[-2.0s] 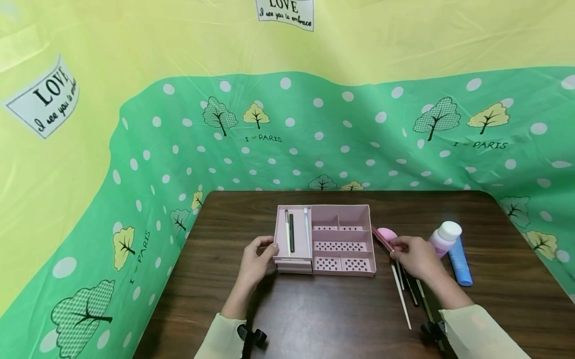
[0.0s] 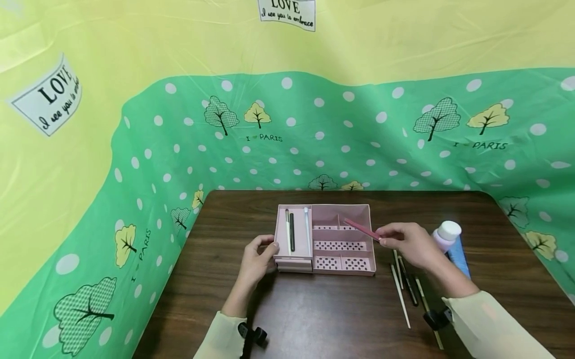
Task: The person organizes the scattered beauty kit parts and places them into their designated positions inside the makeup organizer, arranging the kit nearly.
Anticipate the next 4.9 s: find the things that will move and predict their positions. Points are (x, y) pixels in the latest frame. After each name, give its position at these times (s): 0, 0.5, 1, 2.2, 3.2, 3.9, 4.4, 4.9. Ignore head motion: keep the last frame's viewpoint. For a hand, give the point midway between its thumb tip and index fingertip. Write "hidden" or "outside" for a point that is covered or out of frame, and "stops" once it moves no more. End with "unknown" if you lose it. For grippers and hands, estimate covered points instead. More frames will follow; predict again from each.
dark pink makeup brush: (362, 229) (350, 232) (342, 238) (335, 247) stops
right hand: (389, 237) (376, 238) (367, 242) (355, 242) (365, 242) (383, 244) (398, 252) (415, 265)

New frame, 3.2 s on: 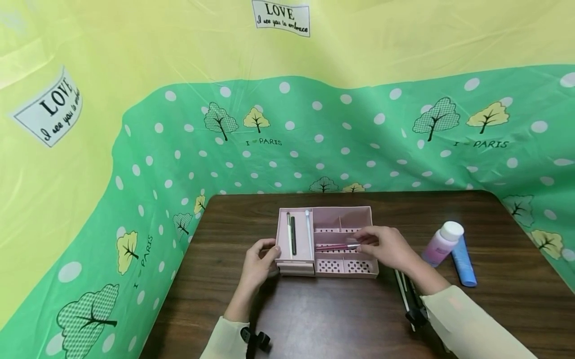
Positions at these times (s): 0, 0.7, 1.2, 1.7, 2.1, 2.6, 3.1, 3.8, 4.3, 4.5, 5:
long gold makeup brush: (433, 317) (433, 317) (433, 317) (433, 317) (433, 317) (432, 317) (432, 318) (436, 307) (425, 292) (416, 285) (391, 267)
right hand: (366, 244) (385, 245) (399, 254) (417, 266) (425, 279) (433, 285) (435, 290) (436, 281) (424, 266) (415, 260) (392, 243)

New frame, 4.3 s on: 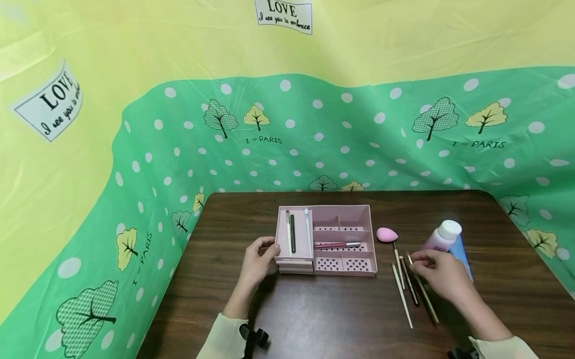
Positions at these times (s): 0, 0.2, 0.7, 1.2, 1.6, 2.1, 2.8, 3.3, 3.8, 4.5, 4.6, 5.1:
long gold makeup brush: (423, 290) (414, 283) (391, 265) (367, 249) (344, 241) (321, 233) (304, 228) (301, 229) (298, 231) stops
right hand: (422, 265) (414, 259) (391, 242) (370, 227) (350, 220) (327, 215) (313, 209) (309, 216) (307, 218) (304, 226) (303, 225) (315, 220)

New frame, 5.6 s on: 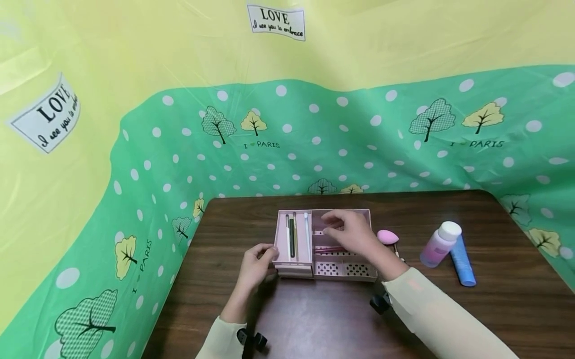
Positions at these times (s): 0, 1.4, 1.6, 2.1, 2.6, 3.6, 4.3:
black makeup brush: (401, 270) (401, 270) (401, 270) (401, 270) (408, 280) (402, 268) (381, 247)
right hand: (332, 225) (394, 243) (402, 250) (417, 267) (419, 273) (413, 258) (389, 238)

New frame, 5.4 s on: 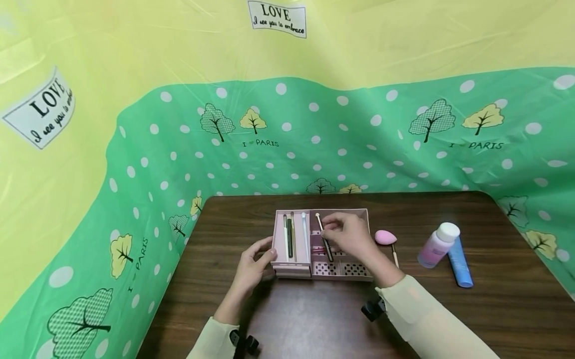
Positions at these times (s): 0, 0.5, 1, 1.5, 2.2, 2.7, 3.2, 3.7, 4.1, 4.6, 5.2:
black makeup brush: (324, 237) (308, 234) (302, 237) (298, 239) stops
short beige makeup brush: (396, 259) (396, 259) (396, 259) (396, 259) (396, 259) (396, 259) (396, 259) (396, 259) (396, 259) (402, 276) (403, 274)
right hand: (332, 229) (317, 224) (309, 227) (310, 228) (318, 227) (331, 227) (352, 232) (376, 237) (391, 248) (405, 262) (409, 268)

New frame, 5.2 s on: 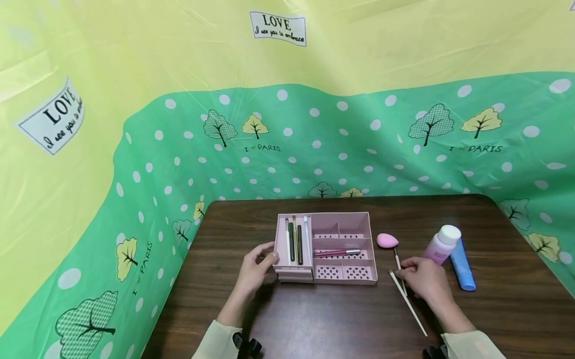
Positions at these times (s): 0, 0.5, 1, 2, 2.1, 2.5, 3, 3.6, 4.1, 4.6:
short beige makeup brush: (401, 272) (402, 273) (405, 263) (385, 246) (381, 244) (366, 241) (341, 235) (316, 226) (302, 227) (296, 226)
right hand: (411, 270) (416, 273) (420, 267) (404, 251) (400, 249) (384, 243) (360, 237) (335, 229) (321, 232) (314, 228)

